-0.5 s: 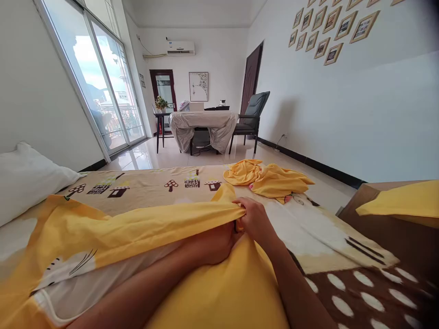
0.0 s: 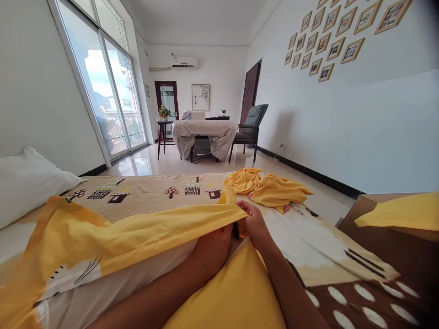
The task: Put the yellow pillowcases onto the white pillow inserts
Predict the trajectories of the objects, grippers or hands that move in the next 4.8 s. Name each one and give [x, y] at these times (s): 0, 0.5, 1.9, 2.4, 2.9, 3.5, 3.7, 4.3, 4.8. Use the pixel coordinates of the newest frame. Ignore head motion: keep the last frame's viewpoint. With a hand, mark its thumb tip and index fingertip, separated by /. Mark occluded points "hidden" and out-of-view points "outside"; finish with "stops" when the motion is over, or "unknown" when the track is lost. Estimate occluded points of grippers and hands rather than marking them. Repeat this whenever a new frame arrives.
left hand: [230, 235]/[235, 218] [228, 230]/[230, 216] [227, 236]/[235, 219] [237, 251]/[246, 243] [235, 238]/[242, 232] [232, 243]/[236, 234] [229, 242]/[233, 232] [231, 239]/[234, 229] [234, 243]/[242, 236]
right hand: [231, 214]/[233, 210] [237, 219]/[231, 210] [239, 213]/[233, 211] [236, 218]/[230, 212] [234, 217]/[237, 217] [238, 217]/[232, 216] stops

